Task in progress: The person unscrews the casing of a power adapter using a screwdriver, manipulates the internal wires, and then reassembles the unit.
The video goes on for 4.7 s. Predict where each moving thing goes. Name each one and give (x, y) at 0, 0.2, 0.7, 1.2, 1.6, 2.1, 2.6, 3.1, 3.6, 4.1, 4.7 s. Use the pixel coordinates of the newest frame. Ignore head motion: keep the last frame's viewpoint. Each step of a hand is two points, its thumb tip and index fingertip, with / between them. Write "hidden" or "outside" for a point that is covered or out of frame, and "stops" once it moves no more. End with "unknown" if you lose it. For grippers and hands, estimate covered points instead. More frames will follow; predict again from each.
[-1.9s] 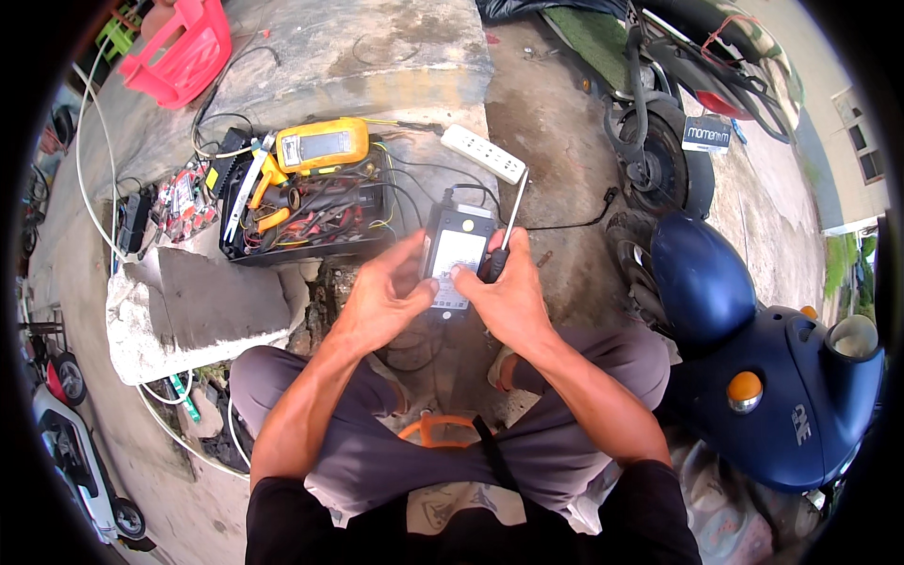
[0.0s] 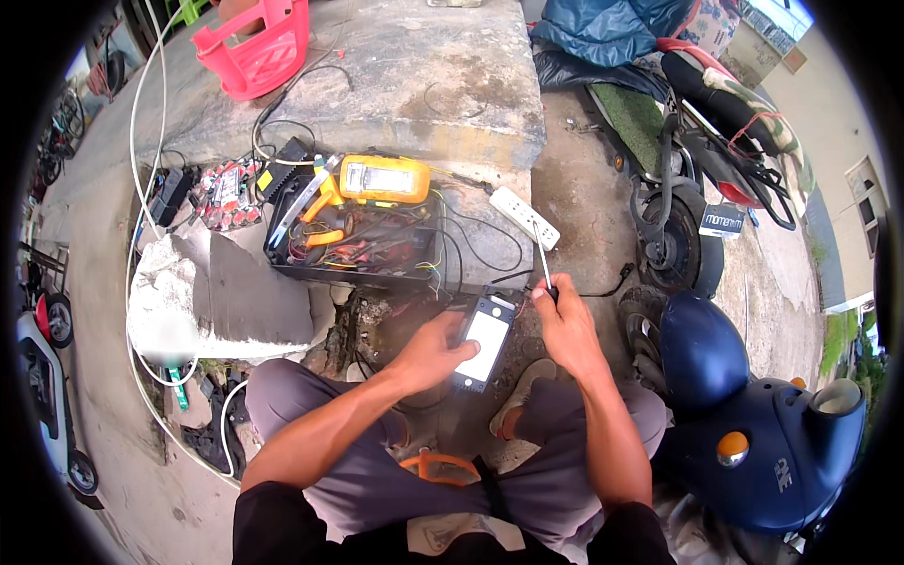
black power adapter with label: (484, 340) (483, 387) (469, 415) (474, 416) (473, 414) (476, 413) (475, 416) (473, 409) (471, 411) (476, 410) (477, 368)
black-handled screwdriver: (548, 280) (533, 269) (499, 236) (485, 238) stops
long flat metal blade: (299, 205) (299, 205) (299, 205) (299, 205) (299, 205) (299, 205) (299, 205) (299, 205) (299, 205) (299, 205) (287, 174)
left hand: (477, 345)/(470, 318) (476, 392)/(465, 355) (464, 420)/(462, 395) (458, 427)/(460, 405) (454, 425)/(458, 406) (455, 425)/(460, 402) (456, 428)/(459, 408) (453, 426)/(456, 408) (451, 426)/(456, 408) (455, 423)/(459, 404) (470, 385)/(466, 360)
right hand: (540, 293)/(545, 293) (531, 283)/(536, 273) (505, 246)/(501, 230) (406, 249)/(402, 246) (378, 263)/(377, 258) (384, 248)/(388, 240) (348, 242)/(349, 240) (344, 235)/(345, 229) (367, 250)/(372, 241) (339, 196)/(334, 189) (334, 174)/(331, 167)

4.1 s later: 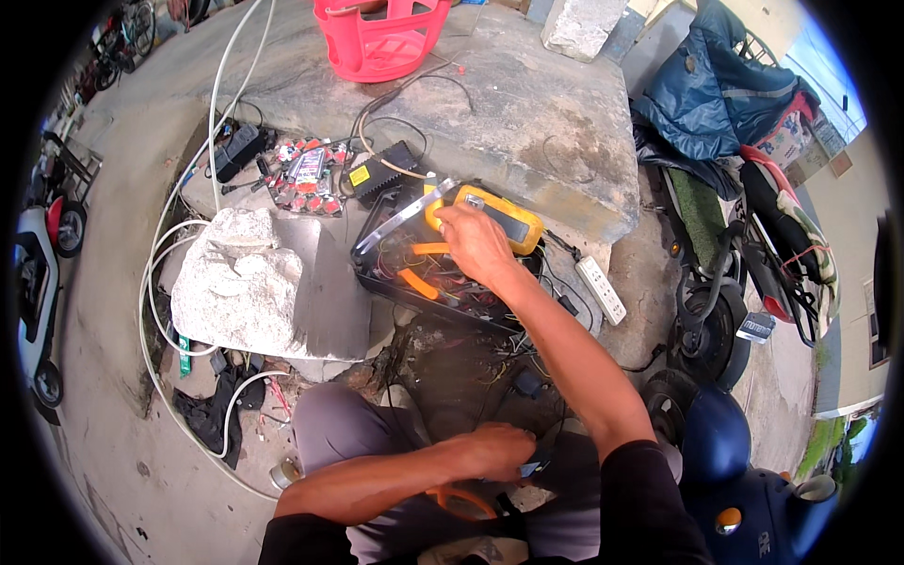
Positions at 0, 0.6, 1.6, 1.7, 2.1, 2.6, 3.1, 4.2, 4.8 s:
black power adapter with label: (533, 465) (538, 426) (575, 379) (573, 374) (566, 361) (558, 342) (554, 348) (559, 351) (554, 343)
long flat metal blade: (404, 216) (401, 187) (619, 420) (614, 415) (621, 409) (615, 416) (615, 404) (620, 405) (625, 411)
left hand: (512, 474)/(516, 456) (529, 440)/(527, 415) (569, 340)/(591, 346) (564, 337)/(587, 344) (560, 338)/(566, 325) (562, 327)/(546, 299) (539, 313)/(565, 322) (550, 318)/(567, 320) (552, 322)/(534, 300)
right hand: (448, 228)/(442, 217) (455, 205)/(454, 197) (607, 414)/(599, 405) (602, 412)/(598, 402) (596, 402)/(601, 394) (583, 402)/(592, 391) (597, 390)/(596, 390) (599, 389)/(600, 391) (591, 388)/(597, 397)

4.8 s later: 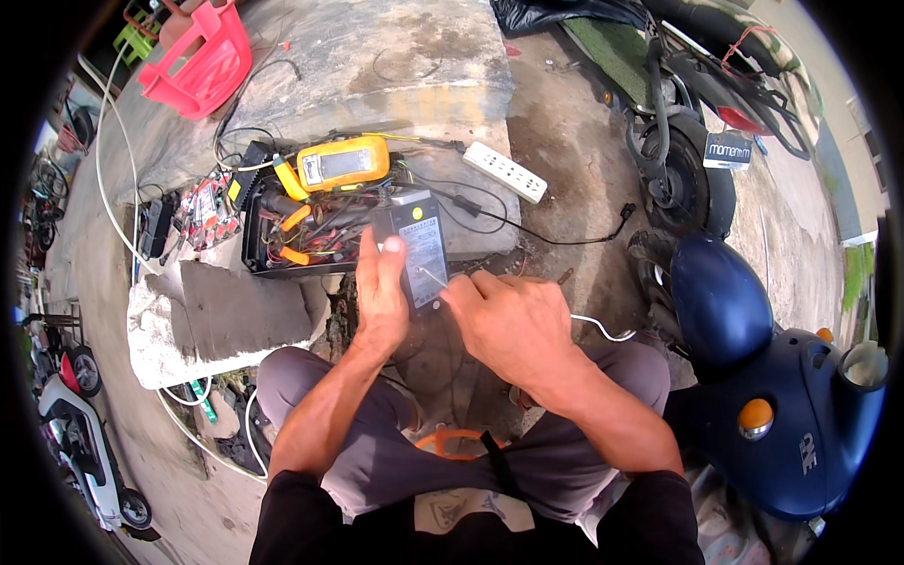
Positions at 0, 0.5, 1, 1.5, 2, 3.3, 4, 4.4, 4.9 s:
black power adapter with label: (418, 256) (418, 258) (408, 251) (429, 267) (419, 258) (450, 280) (444, 275) (445, 270) (493, 354)
long flat metal blade: (523, 308) (502, 302) (492, 295) (489, 262) (527, 293) (569, 281) (562, 285) (560, 284) (396, 228)
left hand: (387, 237)/(388, 219) (382, 239)/(380, 227) (367, 228)/(392, 218) (394, 235)/(419, 226) (381, 227)/(421, 212) (440, 247)/(450, 232) (427, 239)/(450, 227) (433, 241)/(431, 231) (497, 364)/(490, 338)
right hand: (453, 295)/(474, 302) (452, 287)/(469, 302) (440, 285)/(456, 288) (452, 258)/(454, 237) (447, 295)/(454, 267) (473, 315)/(491, 297) (470, 307)/(482, 280) (468, 306)/(482, 287) (338, 261)/(311, 238)

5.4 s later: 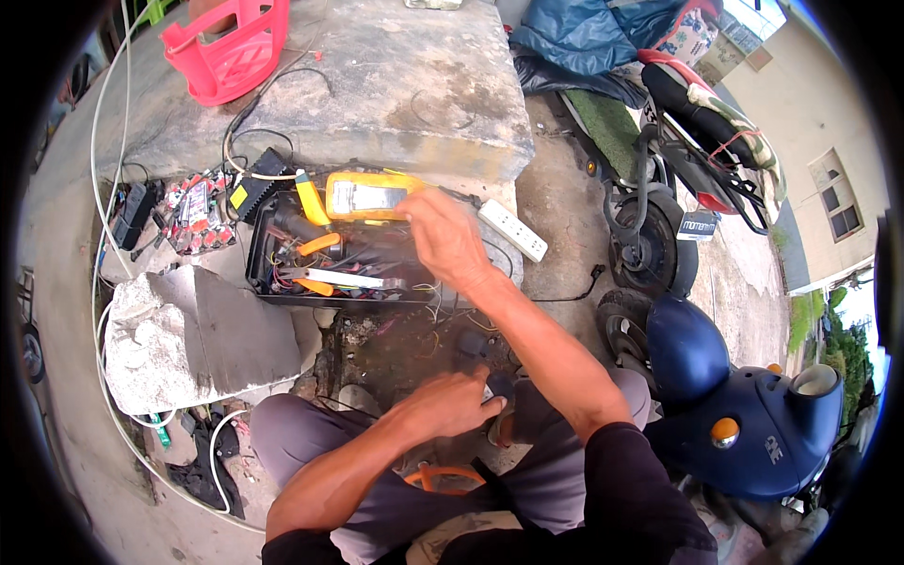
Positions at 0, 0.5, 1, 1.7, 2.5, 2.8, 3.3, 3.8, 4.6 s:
black power adapter with label: (494, 391) (478, 366) (455, 304) (449, 295) (441, 304) (450, 309) stops
black-handled screwdriver: (478, 253) (483, 252) (563, 348) (530, 344) (523, 336) (519, 344) (509, 352) (518, 344) (513, 353)
left hand: (501, 401)/(477, 379) (480, 336)/(460, 328) (431, 278)/(446, 271) (443, 276)/(420, 256) (432, 284)/(414, 265) (448, 295)/(430, 265) (458, 293)/(438, 266) (456, 291)/(436, 266) (447, 291)/(436, 269)
right hand: (415, 218)/(407, 211) (488, 257)/(492, 252) (558, 353)/(564, 334) (528, 357)/(532, 334) (521, 346)/(513, 315) (513, 349)/(501, 333) (505, 367)/(486, 366) (515, 344)/(499, 333) (507, 364)/(494, 333)

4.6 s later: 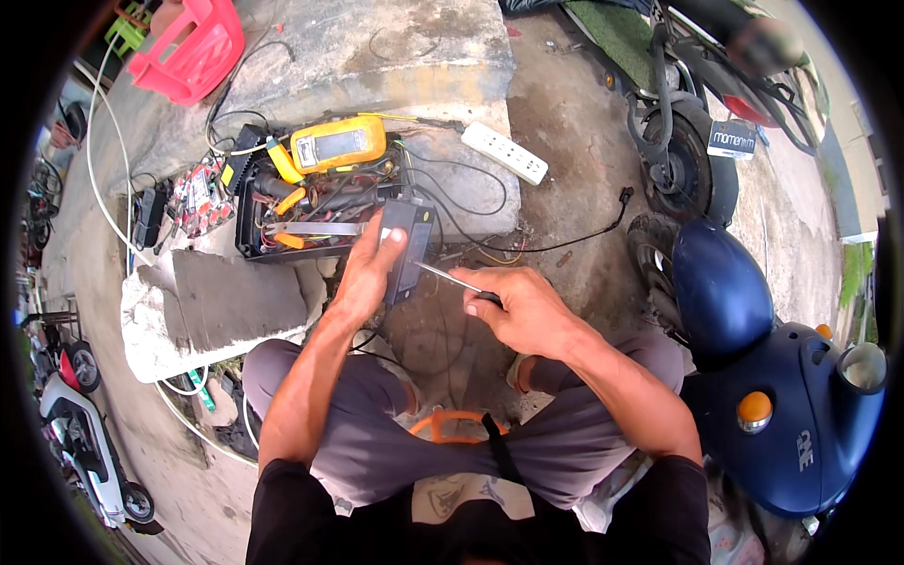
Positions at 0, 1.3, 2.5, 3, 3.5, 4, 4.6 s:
black-handled screwdriver: (475, 291) (453, 278) (454, 278) (456, 278) (474, 286) (476, 255) (464, 260)
left hand: (400, 228)/(398, 205) (392, 225)/(392, 208) (393, 230)/(384, 210) (395, 226)/(392, 209) (392, 225)/(392, 209) (386, 218)/(395, 209) (373, 217)/(390, 213)
right hand: (471, 304)/(455, 268) (483, 307)/(452, 268) (475, 297)/(454, 266) (476, 302)/(453, 270) (467, 305)/(451, 278) (478, 257)/(479, 237) (470, 280)/(471, 259)

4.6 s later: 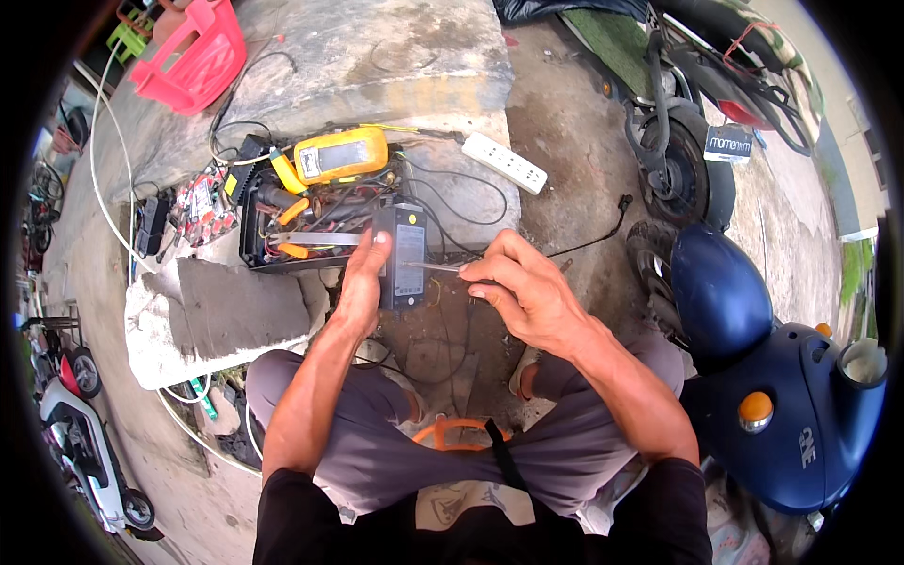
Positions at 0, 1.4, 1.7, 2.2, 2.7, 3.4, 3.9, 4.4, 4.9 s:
black-handled screwdriver: (469, 270) (474, 279) (464, 284) (464, 291) (469, 296) (452, 286) (454, 285) (476, 298) (471, 301)
left hand: (379, 228)/(395, 224) (379, 231)/(381, 215) (381, 233)/(380, 216) (388, 235)/(385, 216) (385, 234)/(384, 216) (397, 238)/(394, 214) (400, 242)/(396, 218) (400, 237)/(398, 216) (397, 233)/(398, 215)
right hand: (474, 289)/(476, 269) (477, 298)/(475, 291) (478, 306)/(467, 280) (480, 311)/(461, 283) (466, 309)/(450, 282) (473, 319)/(446, 284) (479, 315)/(450, 281) (477, 309)/(457, 283) (471, 310)/(455, 295)

